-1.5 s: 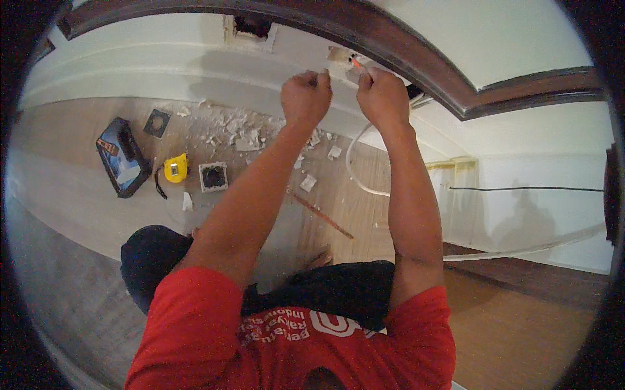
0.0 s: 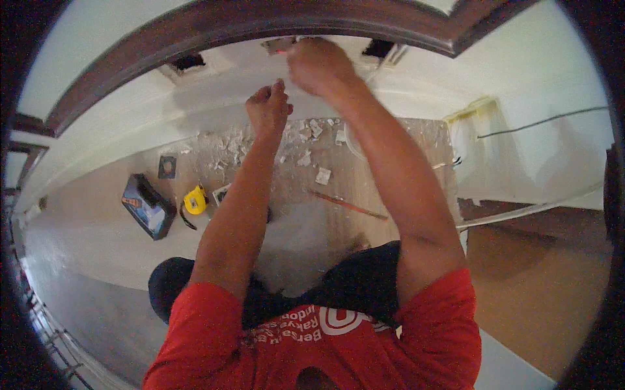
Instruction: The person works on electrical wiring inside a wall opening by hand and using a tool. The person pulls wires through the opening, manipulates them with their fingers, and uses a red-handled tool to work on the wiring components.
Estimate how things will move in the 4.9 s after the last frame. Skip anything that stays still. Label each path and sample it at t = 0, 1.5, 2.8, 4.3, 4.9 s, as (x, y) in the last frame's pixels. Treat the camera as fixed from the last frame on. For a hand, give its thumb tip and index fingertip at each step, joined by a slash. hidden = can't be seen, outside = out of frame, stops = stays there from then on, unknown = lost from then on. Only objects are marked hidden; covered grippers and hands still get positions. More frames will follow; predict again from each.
orange-red handled screwdriver: (286, 54) (292, 57) (299, 79) (301, 60) (295, 59)
left hand: (278, 82)/(280, 93) (293, 74)/(301, 86) (291, 61)/(296, 60) (299, 60)/(302, 65) (282, 63)/(278, 60)
right hand: (292, 58)/(299, 61) (291, 60)/(296, 72) (290, 52)/(282, 62) (299, 54)/(288, 65) (293, 53)/(292, 75)

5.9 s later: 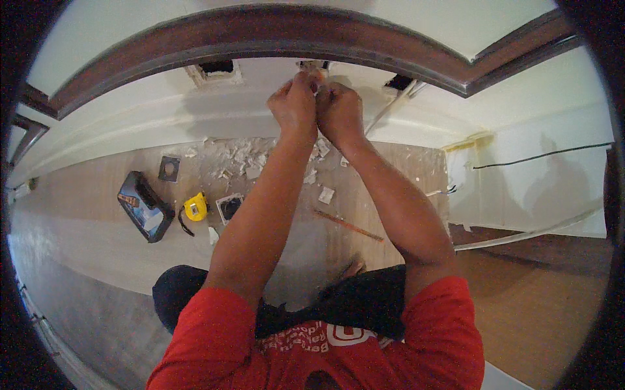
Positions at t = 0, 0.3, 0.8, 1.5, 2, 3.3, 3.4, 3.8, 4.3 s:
orange-red handled screwdriver: (319, 88) (324, 115) (320, 97) (321, 98) (332, 96) (340, 104) (353, 113) (367, 116) (369, 113)
left hand: (305, 72)/(315, 80) (302, 75)/(311, 83) (315, 80)/(318, 88) (318, 85)/(318, 83) (326, 71)/(332, 83) (332, 74)/(338, 87) (339, 81)/(345, 92) (318, 76)/(313, 76) (318, 77)/(316, 79)
right hand: (323, 86)/(317, 95) (321, 84)/(309, 103) (319, 91)/(311, 100) (316, 81)/(312, 95) (330, 68)/(321, 81) (335, 75)/(324, 80) (344, 84)/(336, 93) (363, 101)/(365, 121) (366, 95)/(364, 113)

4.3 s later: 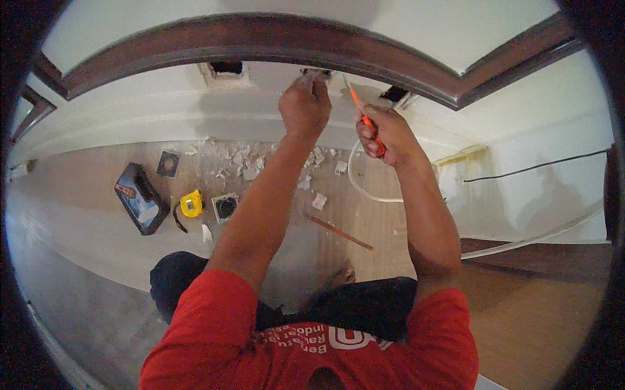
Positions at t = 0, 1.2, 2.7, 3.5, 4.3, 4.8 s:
orange-red handled screwdriver: (365, 119) (370, 125) (348, 121) (338, 125) (328, 217) (317, 236)
left hand: (321, 84)/(319, 86) (323, 70)/(312, 77) (320, 99)/(319, 83) (333, 104)/(321, 84) (318, 113)/(311, 105) (325, 108)/(305, 77)
right hand: (364, 103)/(361, 119) (367, 113)/(367, 127) (339, 116)/(343, 133) (334, 123)/(339, 140) (331, 224)/(335, 222) (313, 240)/(319, 243)

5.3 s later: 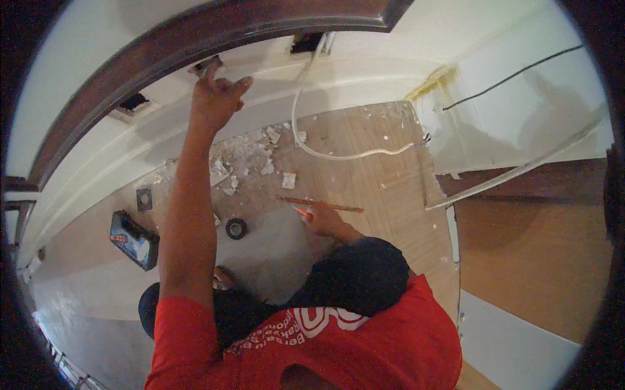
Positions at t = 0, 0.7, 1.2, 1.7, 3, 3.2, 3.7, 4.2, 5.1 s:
orange-red handled screwdriver: (304, 213) (300, 195) (294, 206) (316, 197) (329, 164) (329, 164) (329, 164) (329, 164) hidden
rusty orange hacksaw blade: (320, 204) (320, 204) (320, 204) (320, 204) (320, 204) (279, 207) (310, 210) (288, 196) (216, 110)
left hand: (251, 81)/(222, 67) (237, 91)/(240, 97) (228, 112)/(221, 110) (208, 163)/(202, 143) (254, 196)/(259, 180) (228, 183)/(231, 167) (157, 158)/(156, 147) (215, 179)/(212, 165) (90, 125)/(83, 117)
right hand: (307, 218)/(313, 217) (302, 200)/(306, 201) (297, 210)/(301, 208) (321, 205)/(322, 203) (321, 216)/(326, 213) (319, 217)/(322, 211) (318, 224)/(318, 219) (304, 217)/(305, 213) (231, 113)/(232, 115)

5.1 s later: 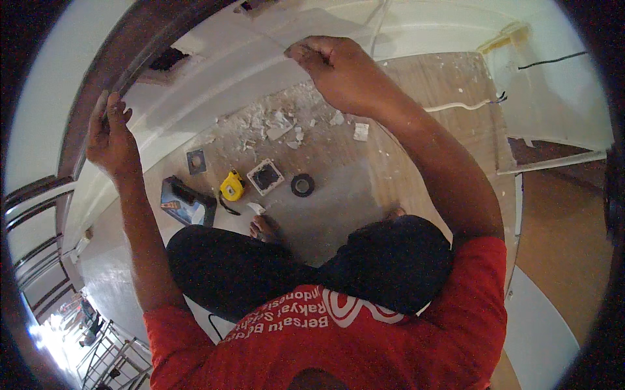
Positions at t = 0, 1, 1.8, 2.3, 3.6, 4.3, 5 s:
rusty orange hacksaw blade: (283, 48) hidden hidden (353, 32) (348, 18) (272, 6) (295, 43)
left hand: (116, 98)/(107, 93) (105, 95)/(85, 93) (108, 91)/(82, 94) (108, 87)/(82, 88) (94, 94)/(74, 100) (100, 105)/(79, 104) (113, 84)/(83, 89)
right hand: (300, 53)/(299, 57) (274, 24)/(283, 27) (260, 20)/(258, 17) (271, 27)/(255, 15) (268, 33)/(273, 31) (298, 33)/(299, 27) (317, 63)/(325, 60)

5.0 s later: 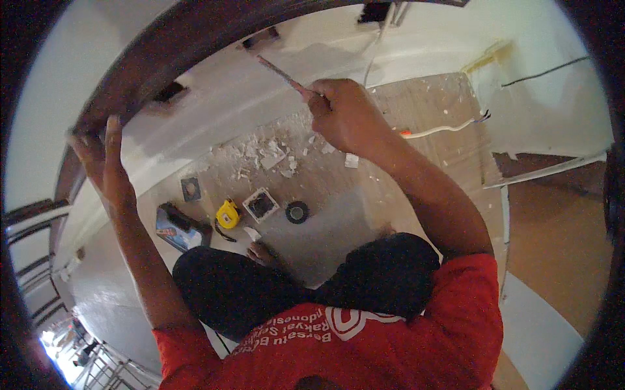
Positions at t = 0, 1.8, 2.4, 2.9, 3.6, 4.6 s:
rusty orange hacksaw blade: (301, 90) (275, 162) (278, 103) (285, 41) (283, 46) (230, 148)
left hand: (115, 116)/(82, 116) (285, 105)/(277, 57) (299, 120)/(265, 58) (286, 137)/(251, 69) (284, 111)/(265, 51) (286, 106)/(272, 54)
right hand: (314, 101)/(321, 97) (276, 58)/(289, 54) (280, 59)/(288, 48) (266, 68)/(274, 65) (268, 56)/(279, 52) (266, 53)/(277, 50)

